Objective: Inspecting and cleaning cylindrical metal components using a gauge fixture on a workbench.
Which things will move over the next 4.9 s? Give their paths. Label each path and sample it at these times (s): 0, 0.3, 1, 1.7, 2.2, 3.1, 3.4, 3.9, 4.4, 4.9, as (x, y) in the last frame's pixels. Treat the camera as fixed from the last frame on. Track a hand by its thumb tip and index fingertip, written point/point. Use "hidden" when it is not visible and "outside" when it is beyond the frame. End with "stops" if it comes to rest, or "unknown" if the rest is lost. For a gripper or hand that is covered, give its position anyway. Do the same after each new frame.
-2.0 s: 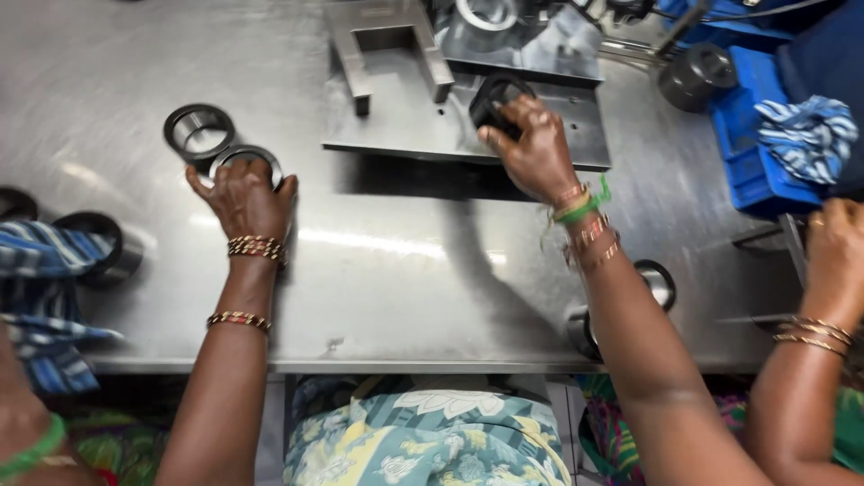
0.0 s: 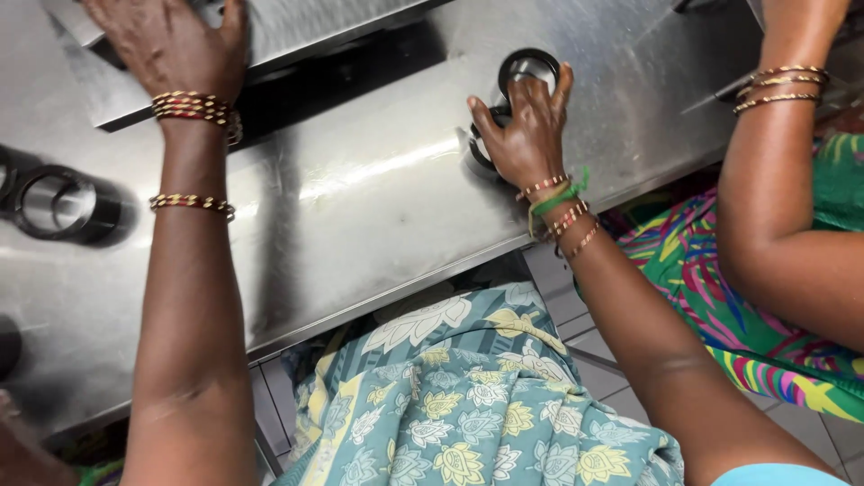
black metal ring: hidden hidden (24, 334) outside outside outside outside outside stops
black metal ring: (493, 140) (426, 114) (395, 180) outside outside (73, 23) (67, 6) (58, 41) outside (130, 207)
black metal ring: (529, 77) (447, 45) (420, 94) (420, 94) (420, 94) (420, 94) (420, 94) (397, 87) (416, 105) (403, 108)
left hand: outside (209, 23)/(166, 18) (156, 281)/(131, 298) (103, 278)/(95, 300) (104, 278)/(93, 301) (82, 275)/(75, 295) (89, 270)/(80, 290) (62, 231)/(22, 243) (208, 19)/(161, 21) (209, 210)/(174, 245)
right hand: (471, 101)/(514, 85) (396, 81)/(431, 40) (399, 202)/(410, 178) outside outside (120, 89)/(113, 43) (112, 78)/(97, 26) (356, 105)/(371, 51) (390, 144)/(405, 113) (380, 142)/(392, 114)

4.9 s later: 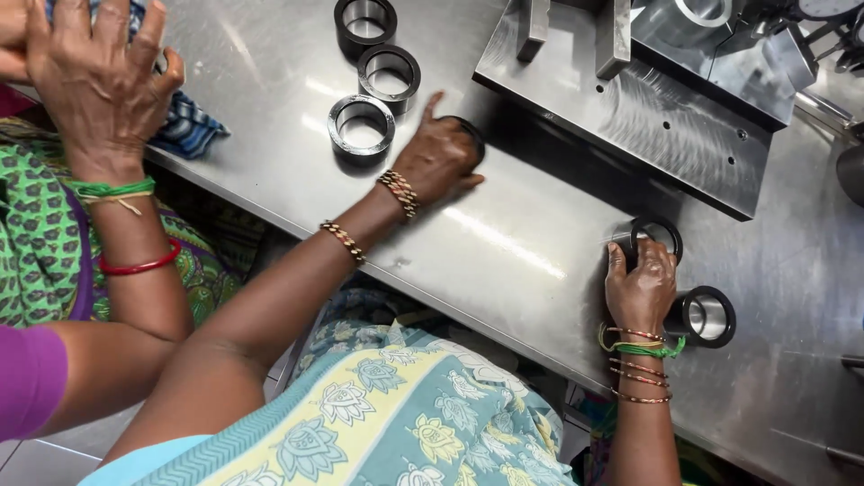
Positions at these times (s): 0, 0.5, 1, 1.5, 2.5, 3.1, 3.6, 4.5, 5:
black metal ring: (458, 143) (403, 138) (400, 130) (401, 131) (392, 120) (392, 129) (401, 127) stops
black metal ring: (648, 244) (712, 185) (759, 74) (760, 63) (563, 36) (573, 31) (573, 31) (592, 19) (615, 68)
black metal ring: (702, 317) (702, 317) (702, 317) (702, 317) (702, 317) (702, 317) (706, 328) (659, 253) (660, 252)
left hand: (484, 185)/(442, 182) (422, 178)/(392, 164) (417, 170)/(387, 157) (419, 168)/(383, 160) (425, 160)/(387, 155) (422, 159)/(382, 155) (547, 90)/(532, 59) (618, 83)/(602, 45) (631, 101)/(622, 88)
right hand: (611, 248)/(636, 240) (679, 193)/(702, 196) (712, 88)/(746, 77) (715, 72)/(746, 62) (527, 74)/(552, 52) (525, 105)/(548, 69) (683, 332)/(691, 338) (627, 255)/(657, 251) (634, 241)/(653, 230)

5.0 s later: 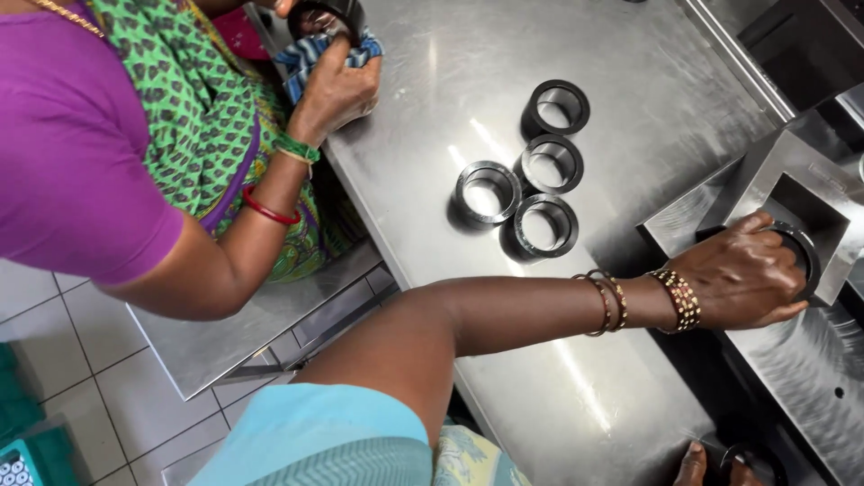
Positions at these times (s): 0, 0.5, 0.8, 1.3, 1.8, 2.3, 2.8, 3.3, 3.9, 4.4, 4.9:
black metal ring: (787, 261) (740, 275) (660, 293) (603, 164) hidden hidden hidden hidden hidden hidden hidden
black metal ring: (740, 463) (763, 421) (761, 394) (779, 449) outside outside outside (850, 314) (800, 195) (817, 202) hidden
left hand: (786, 297)/(781, 280) (758, 318)/(714, 301) (673, 326)/(632, 307) (597, 191)/(591, 166) (664, 233)/(680, 179) (677, 210)/(671, 155) (680, 213)/(672, 160) (679, 207)/(669, 155) (678, 203)/(670, 152) (674, 208)/(672, 168) (832, 260)/(818, 203)
right hand: (709, 429)/(739, 431) (711, 411)/(744, 416) (707, 386)/(743, 382) (725, 444)/(737, 441) outside outside outside (778, 326)/(805, 320) (733, 210)/(764, 199) (723, 348)/(793, 326) outside

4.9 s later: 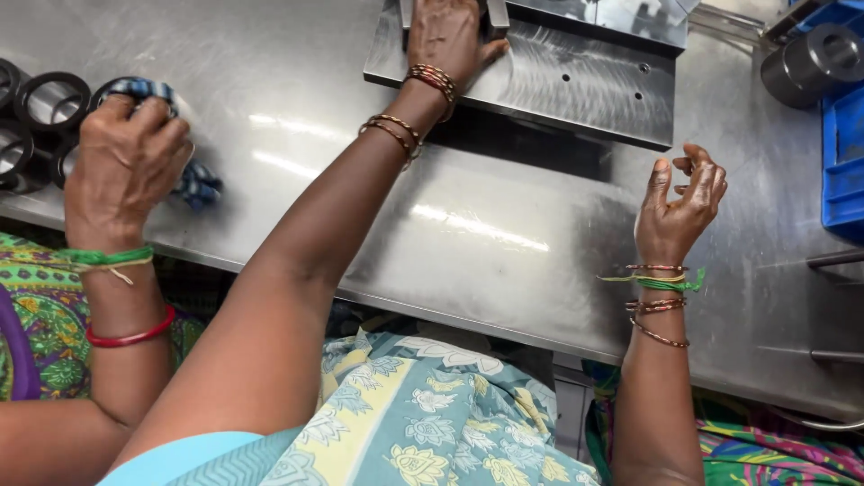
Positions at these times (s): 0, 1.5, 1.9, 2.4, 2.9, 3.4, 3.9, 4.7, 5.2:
blue and white striped cloth: outside outside outside outside outside (755, 146) (676, 204) (800, 186) (730, 265)
left hand: (507, 41)/(465, 6) (381, 87)/(321, 47) (379, 80)/(337, 36) (378, 75)/(354, 52) (380, 67)/(359, 56) (374, 82)/(362, 75) (377, 80)/(360, 74) (389, 85)/(370, 76) (404, 71)/(387, 71)
right hand: (657, 158)/(679, 150) (603, 200)/(605, 203) (607, 199)/(609, 200) (838, 160)/outside outside (745, 106)/(794, 72) (582, 198)/(599, 176) (758, 170)/(786, 164) (651, 224)/(700, 197)

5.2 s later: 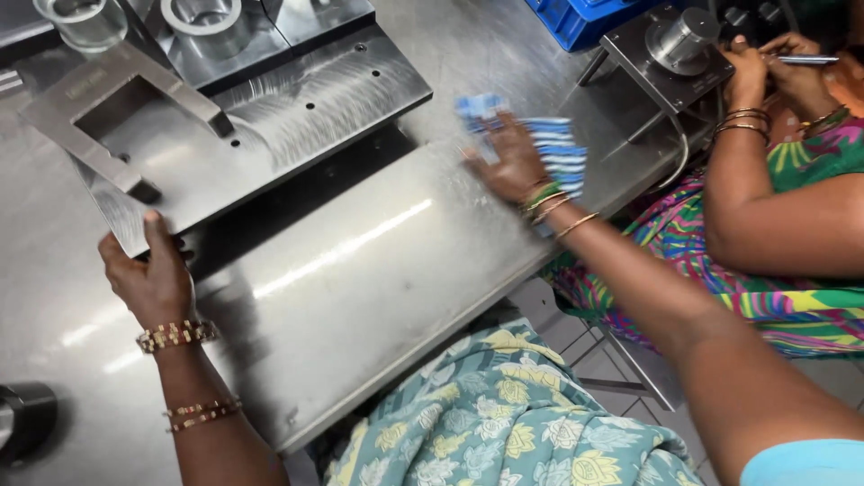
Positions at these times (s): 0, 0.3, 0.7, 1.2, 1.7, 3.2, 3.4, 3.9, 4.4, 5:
blue and white striped cloth: (533, 146) (356, 237) (312, 346) (509, 176) (543, 154) (485, 121) stops
left hand: (149, 210)/(135, 220) (124, 214)/(128, 225) (80, 230)/(118, 224) (111, 225)/(139, 233) (131, 233)/(135, 249) (106, 248)/(142, 259) (107, 247)/(143, 259) (112, 247)/(139, 260) (112, 247)/(139, 257) (119, 249)/(144, 256)
right hand: (464, 155)/(478, 106) (277, 304)/(276, 238) (291, 443)/(250, 419) (481, 199)/(469, 170) (489, 143)/(509, 119) (429, 99)/(440, 93) stops

